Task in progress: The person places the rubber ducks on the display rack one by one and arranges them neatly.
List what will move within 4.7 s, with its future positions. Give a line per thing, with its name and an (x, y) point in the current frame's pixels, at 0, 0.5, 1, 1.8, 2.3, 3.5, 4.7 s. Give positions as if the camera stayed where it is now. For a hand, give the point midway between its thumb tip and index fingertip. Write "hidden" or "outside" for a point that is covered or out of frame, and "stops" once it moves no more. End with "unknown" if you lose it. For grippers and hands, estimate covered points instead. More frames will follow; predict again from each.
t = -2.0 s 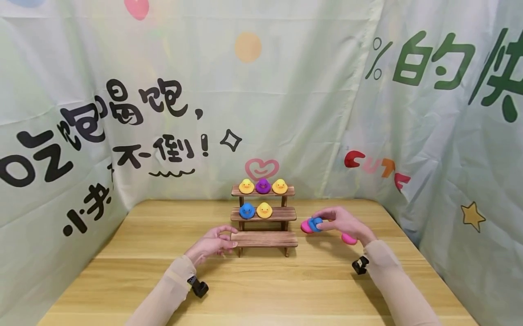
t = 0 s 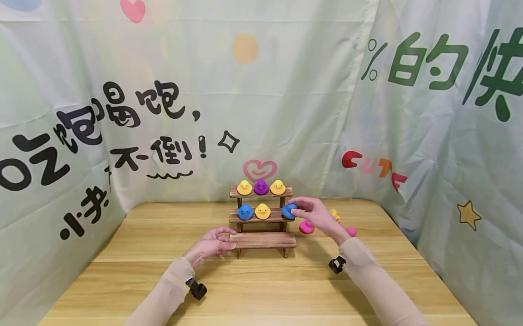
blue rubber duck: (290, 212) (284, 212) (280, 212) stops
right hand: (294, 208) (288, 208) (283, 209) (282, 210) (282, 209) (305, 208) (312, 221)

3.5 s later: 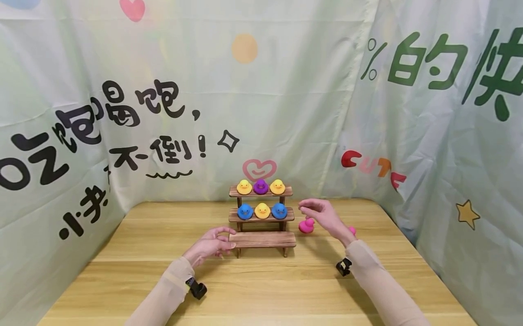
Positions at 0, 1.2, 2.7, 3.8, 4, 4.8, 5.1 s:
right hand: (305, 208) (311, 220) (310, 231) (308, 228) (308, 227) (303, 224) (301, 222)

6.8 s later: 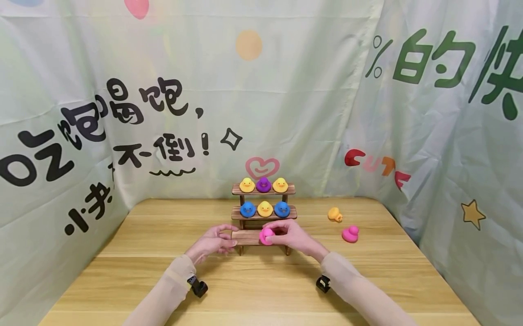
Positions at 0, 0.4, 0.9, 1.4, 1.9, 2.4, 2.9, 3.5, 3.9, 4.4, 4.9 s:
pink rubber duck: (267, 236) (261, 237) (254, 235) (250, 235) stops
right hand: (269, 236) (262, 237) (254, 235) (251, 236) (249, 236) (250, 235) (250, 236) (250, 235) (255, 232) (264, 231) (280, 229)

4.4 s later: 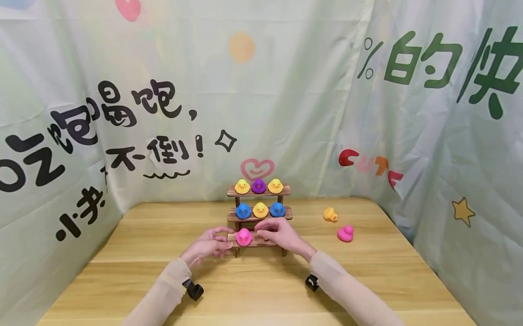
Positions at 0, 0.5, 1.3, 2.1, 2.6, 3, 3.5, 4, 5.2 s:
right hand: (260, 232) (276, 230) (295, 222) (313, 220) (322, 215) (331, 211) (334, 211) (333, 214) (334, 208)

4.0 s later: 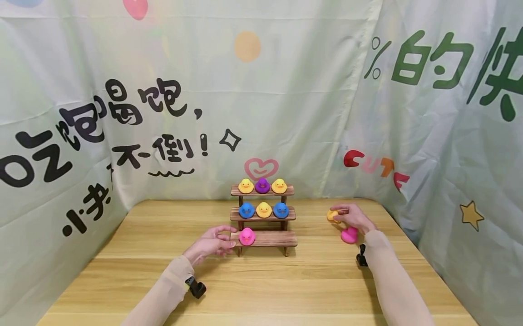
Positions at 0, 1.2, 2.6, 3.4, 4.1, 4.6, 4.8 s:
yellow rubber duck: (334, 216) (334, 211) (321, 210) (312, 213) (307, 221) (304, 224) (303, 227)
right hand: (337, 215) (339, 209) (325, 204) (317, 210) (311, 218) (307, 224) (306, 225)

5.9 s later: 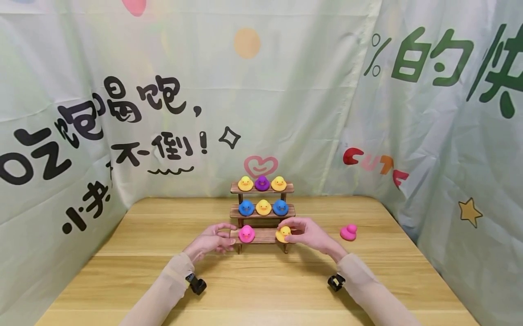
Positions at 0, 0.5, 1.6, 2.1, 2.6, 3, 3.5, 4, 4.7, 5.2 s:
yellow rubber duck: (284, 235) (274, 235) (265, 234) stops
right hand: (286, 234) (275, 235) (265, 235) (265, 233) (265, 233) (265, 233) (266, 231) (275, 229) (289, 225) (301, 223)

